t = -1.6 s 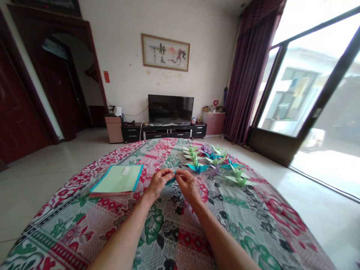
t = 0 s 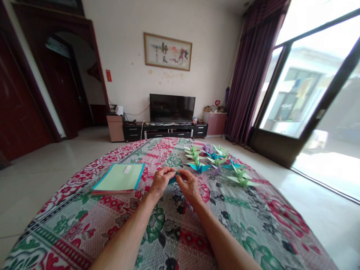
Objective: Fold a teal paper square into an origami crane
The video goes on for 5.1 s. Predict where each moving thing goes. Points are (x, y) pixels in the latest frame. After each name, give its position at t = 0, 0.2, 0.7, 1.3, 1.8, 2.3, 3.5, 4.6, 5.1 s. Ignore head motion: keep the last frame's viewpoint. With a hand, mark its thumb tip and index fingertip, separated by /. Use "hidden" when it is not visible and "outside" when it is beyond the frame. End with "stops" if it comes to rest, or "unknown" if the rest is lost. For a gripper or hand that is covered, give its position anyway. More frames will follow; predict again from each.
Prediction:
teal paper crane: (174, 177) (173, 177) (173, 178) (171, 179) (173, 180) (171, 181) (173, 171) (180, 172) (179, 171)

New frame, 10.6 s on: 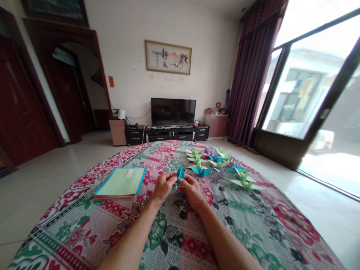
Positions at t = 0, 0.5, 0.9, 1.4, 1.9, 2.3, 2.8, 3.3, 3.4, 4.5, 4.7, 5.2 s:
teal paper crane: (181, 173) (177, 174) (172, 176) (172, 176) (173, 177) stops
left hand: (177, 176)/(180, 175) (176, 176)/(177, 175) (173, 180)/(174, 178) (173, 182)/(174, 180) (173, 182)/(174, 182) (173, 181)/(173, 183) (176, 181)/(178, 182) (175, 180)/(179, 176) (176, 180)/(179, 175) (176, 181)/(180, 177) (175, 182)/(180, 178) (176, 181)/(178, 182)

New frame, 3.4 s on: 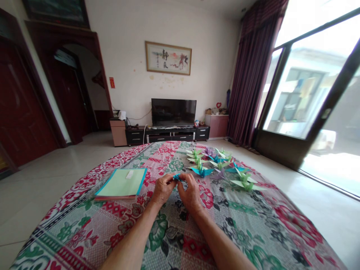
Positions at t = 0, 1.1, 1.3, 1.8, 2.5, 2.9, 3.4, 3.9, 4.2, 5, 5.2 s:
left hand: (176, 180)/(180, 176) (176, 182)/(181, 178) (175, 182)/(181, 179) (176, 182)/(179, 183) (176, 178)/(175, 185) (180, 181)/(180, 176) (180, 181)/(181, 181) (183, 186)/(183, 182) (183, 189)/(184, 184) (179, 184)/(177, 180) (178, 184)/(178, 180)

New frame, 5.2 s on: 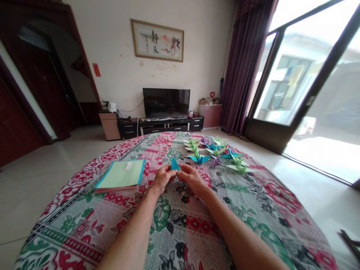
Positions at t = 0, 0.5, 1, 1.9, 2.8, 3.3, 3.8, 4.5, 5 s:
teal paper crane: (175, 166) (176, 167) (180, 164) (177, 166) (180, 166) (181, 167) (181, 171) (178, 170) (177, 169)
right hand: (177, 173)/(177, 167) (179, 173)/(178, 168) (181, 170)/(182, 166) (180, 173)/(177, 168) (182, 164)/(180, 163) (184, 163)/(182, 166) (184, 164)/(181, 168) (184, 163)/(181, 167) (180, 168)/(179, 168)

